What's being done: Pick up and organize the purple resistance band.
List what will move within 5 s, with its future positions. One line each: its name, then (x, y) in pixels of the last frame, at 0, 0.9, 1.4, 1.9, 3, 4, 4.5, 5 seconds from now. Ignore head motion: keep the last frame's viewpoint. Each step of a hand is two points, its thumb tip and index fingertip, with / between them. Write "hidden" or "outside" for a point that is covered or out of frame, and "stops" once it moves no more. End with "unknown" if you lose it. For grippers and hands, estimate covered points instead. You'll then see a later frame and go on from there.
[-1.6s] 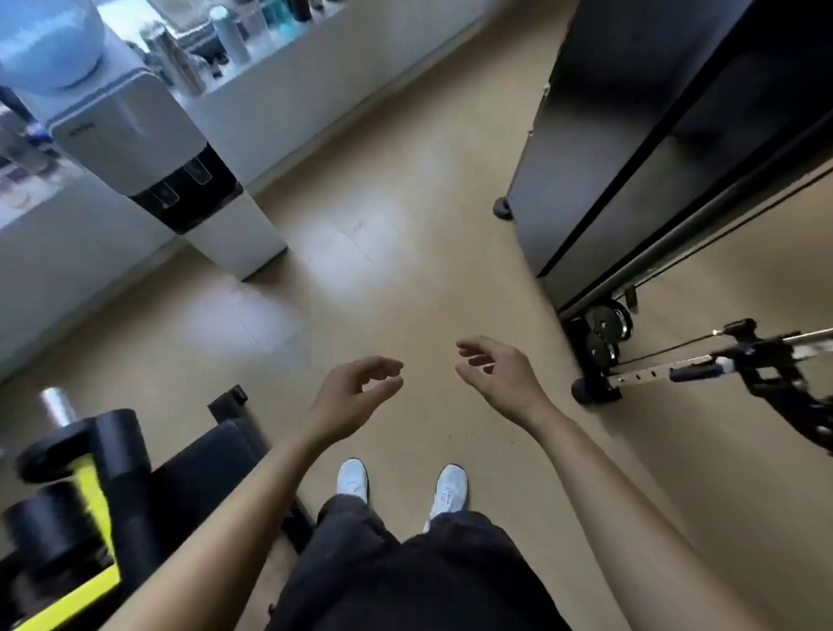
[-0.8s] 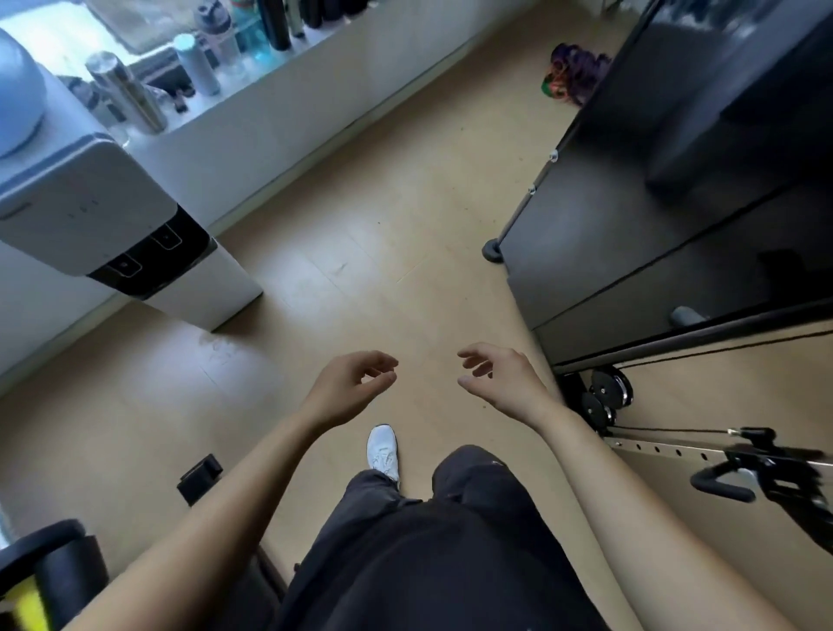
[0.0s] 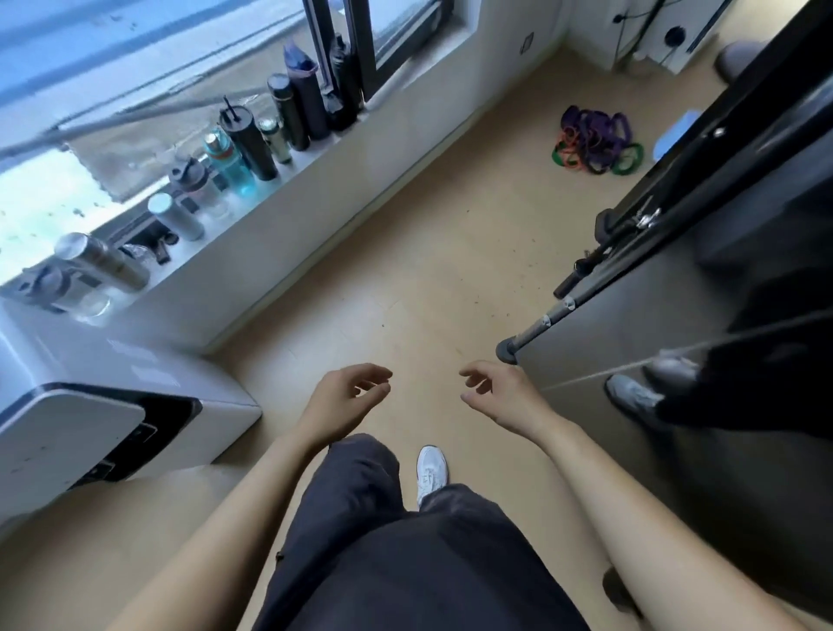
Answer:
purple resistance band: (597, 134) (597, 134) (597, 134) (597, 134) (597, 134) (597, 134) (580, 133) (592, 128)
left hand: (384, 386)/(391, 379) (429, 119)/(432, 126) (513, 17)/(515, 24) outside outside (659, 24)/(662, 23) (595, 130)/(586, 134) (593, 125)/(594, 128)
right hand: (466, 396)/(459, 380) (476, 149)/(474, 142) (563, 42)/(563, 42) outside outside (673, 3)/(667, 8) (596, 117)/(588, 112) (596, 107)/(592, 108)

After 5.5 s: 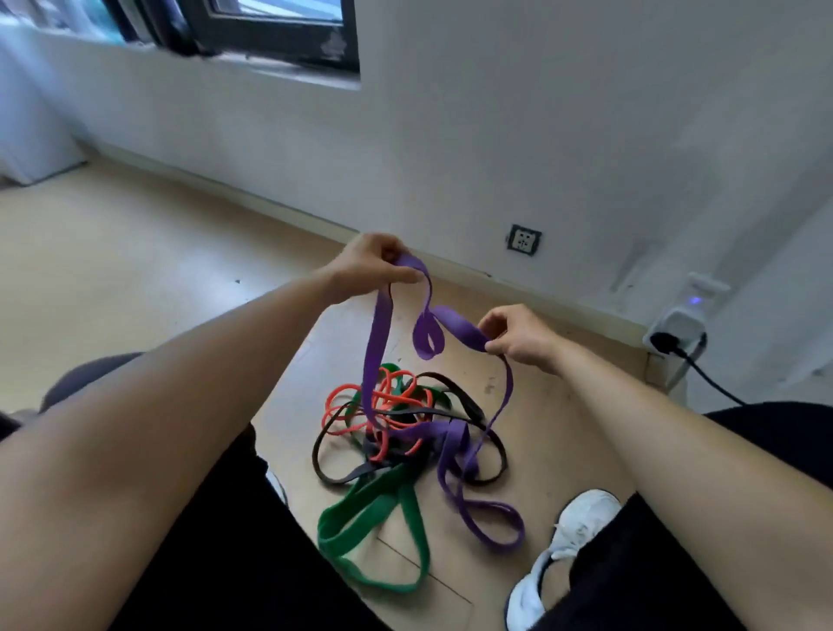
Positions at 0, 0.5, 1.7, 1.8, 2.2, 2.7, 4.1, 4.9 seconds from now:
purple resistance band: (436, 332) (442, 275) (499, 226) (499, 222) (473, 282) (447, 241) (439, 224) (451, 269)
left hand: (418, 282)/(404, 273) (463, 101)/(463, 105) (384, 185)/(382, 179) (397, 212)/(400, 183) (460, 205)/(453, 227) (401, 140)/(403, 159) (393, 182)/(395, 203) (430, 237)/(430, 228)
right hand: (494, 353)/(481, 339) (474, 226)/(481, 186) (489, 166)/(480, 148) (486, 158)/(475, 140) (456, 233)/(453, 200) (444, 267)/(440, 262) (447, 229)/(441, 239) (429, 226)/(423, 223)

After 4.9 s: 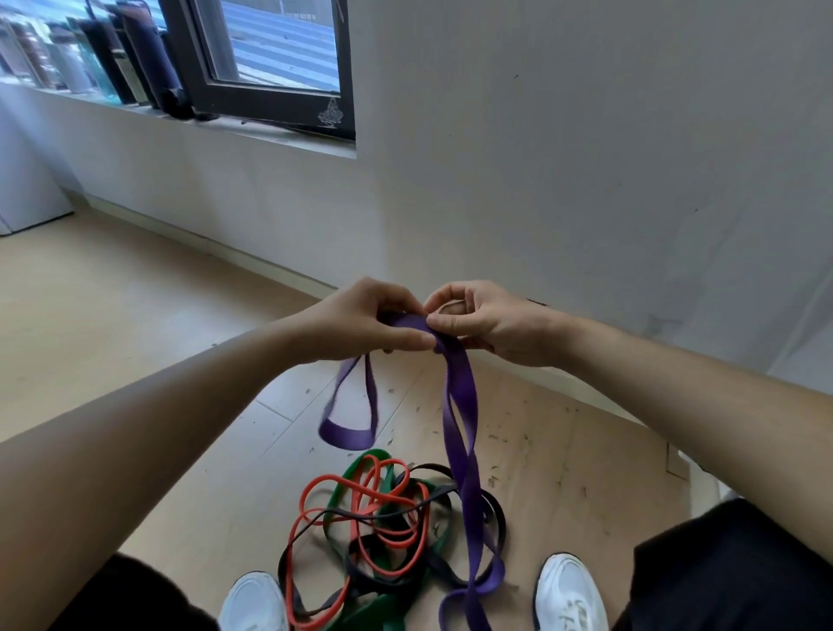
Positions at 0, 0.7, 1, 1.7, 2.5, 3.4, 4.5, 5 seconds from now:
purple resistance band: (456, 371) (457, 289) (463, 272) (434, 281) (430, 283) (413, 279) (348, 285) (356, 269)
left hand: (432, 341)/(430, 325) (391, 261)/(393, 267) (393, 312)/(381, 320) (432, 266)/(422, 266) (447, 300)/(436, 293) (430, 293)/(417, 292) (331, 234)/(331, 249) (332, 216)/(328, 228)
right hand: (430, 322)/(423, 316) (457, 332)/(456, 317) (465, 294)/(459, 270) (430, 363)/(428, 349) (441, 317)/(447, 289) (435, 310)/(427, 280) (477, 342)/(472, 328) (509, 331)/(478, 328)

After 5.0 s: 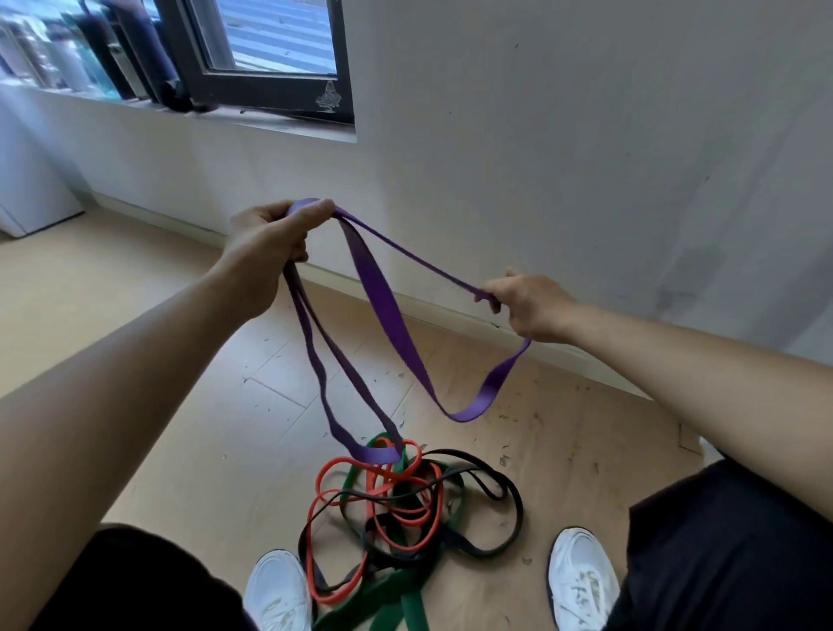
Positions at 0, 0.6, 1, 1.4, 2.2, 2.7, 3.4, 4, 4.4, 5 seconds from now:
purple resistance band: (358, 254) (349, 274) (358, 262) (367, 256) (374, 257) (329, 251) (389, 271) (421, 307) (428, 325) (453, 310)
left hand: (330, 200)/(328, 213) (331, 221)/(327, 231) (336, 217)/(330, 223) (341, 213)/(335, 229) (346, 212)/(346, 225) (287, 208)/(287, 234) (366, 224)/(365, 234) (450, 255)/(437, 258) (416, 273)/(417, 263) (443, 260)/(449, 239)
right hand: (514, 310)/(483, 308) (539, 330)/(525, 327) (573, 318)/(558, 316) (571, 274)/(570, 310) (554, 343)/(555, 332) (580, 333)/(575, 330) (586, 355)/(574, 343) (442, 284)/(434, 253) (411, 274)/(410, 251) (464, 235)/(457, 209)

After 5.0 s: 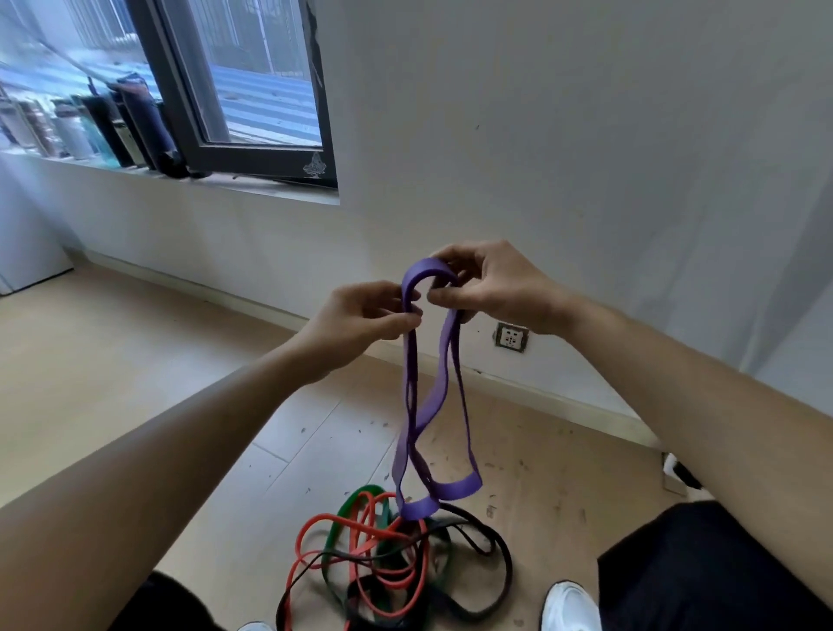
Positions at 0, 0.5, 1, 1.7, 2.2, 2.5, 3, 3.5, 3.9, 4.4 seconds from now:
purple resistance band: (423, 364) (440, 382) (446, 318) (439, 310) (433, 324) (435, 319) (428, 317) (448, 278) (443, 358) (471, 369)
left hand: (412, 319)/(418, 299) (431, 330)/(437, 308) (470, 340)/(466, 315) (443, 333)/(437, 309) (436, 346)/(434, 312) (425, 356)/(431, 328) (427, 362)/(429, 337) (447, 312)/(443, 297) (458, 315)/(460, 297) (447, 352)/(437, 311)
right hand: (429, 296)/(424, 273) (437, 313)/(432, 294) (475, 232)/(470, 214) (522, 355)/(507, 332) (443, 329)/(438, 316) (460, 295)/(454, 280) (465, 299)/(457, 288) (517, 258)/(509, 255) (470, 334)/(457, 312) (470, 321)/(448, 285)

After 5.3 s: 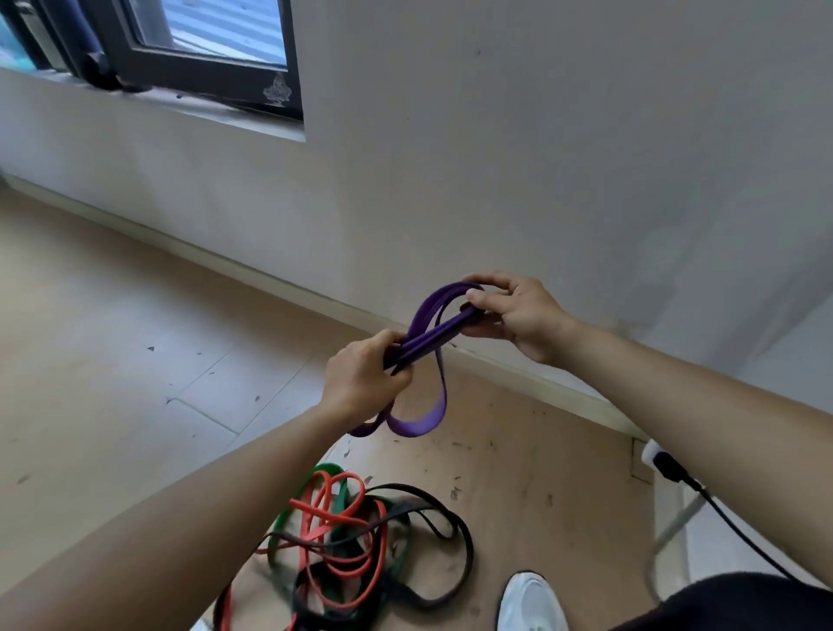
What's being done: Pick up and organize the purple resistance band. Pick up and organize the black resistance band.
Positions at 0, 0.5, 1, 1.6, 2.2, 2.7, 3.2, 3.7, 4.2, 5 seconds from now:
purple resistance band: (423, 338) (409, 359) (432, 391) (423, 400) stops
black resistance band: (397, 540) (397, 540) (397, 540) (397, 540) (391, 529) (349, 496) (356, 456) (375, 411) (331, 420) (328, 445)
left hand: (412, 364)/(411, 338) (392, 362)/(393, 356) (410, 416)/(409, 374) (372, 436)/(367, 411) (331, 543)/(343, 512) (284, 549)/(314, 502) (350, 422)/(368, 393) (383, 372)/(394, 369) (345, 319)/(357, 308) (355, 357)/(363, 342)
right hand: (468, 300)/(462, 288) (441, 353)/(439, 348) (469, 397)/(469, 391) (453, 427)/(453, 422) (419, 531)/(422, 526) (369, 487)/(382, 483) (359, 270)/(357, 275) (451, 270)/(436, 263) (450, 346)/(440, 331) (375, 313)/(377, 317)

